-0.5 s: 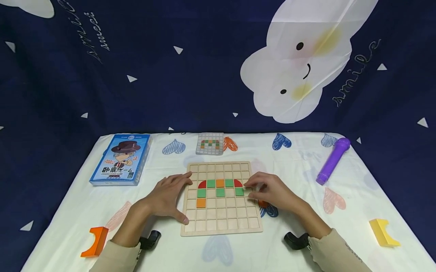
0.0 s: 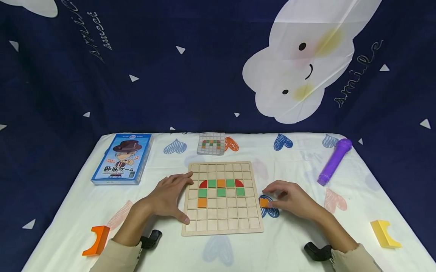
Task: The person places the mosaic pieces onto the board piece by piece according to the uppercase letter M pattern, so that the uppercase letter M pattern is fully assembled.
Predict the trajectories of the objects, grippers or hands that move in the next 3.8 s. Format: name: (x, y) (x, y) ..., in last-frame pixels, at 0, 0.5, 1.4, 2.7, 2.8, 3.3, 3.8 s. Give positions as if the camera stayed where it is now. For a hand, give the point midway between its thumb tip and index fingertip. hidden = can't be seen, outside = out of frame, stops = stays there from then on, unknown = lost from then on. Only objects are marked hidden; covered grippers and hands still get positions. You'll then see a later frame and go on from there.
orange square mosaic tile: (264, 202) (264, 203) (265, 205) (251, 199) (249, 199) (242, 202) hidden
right hand: (261, 201) (262, 208) (260, 207) (249, 202) (246, 203) (239, 206) unknown

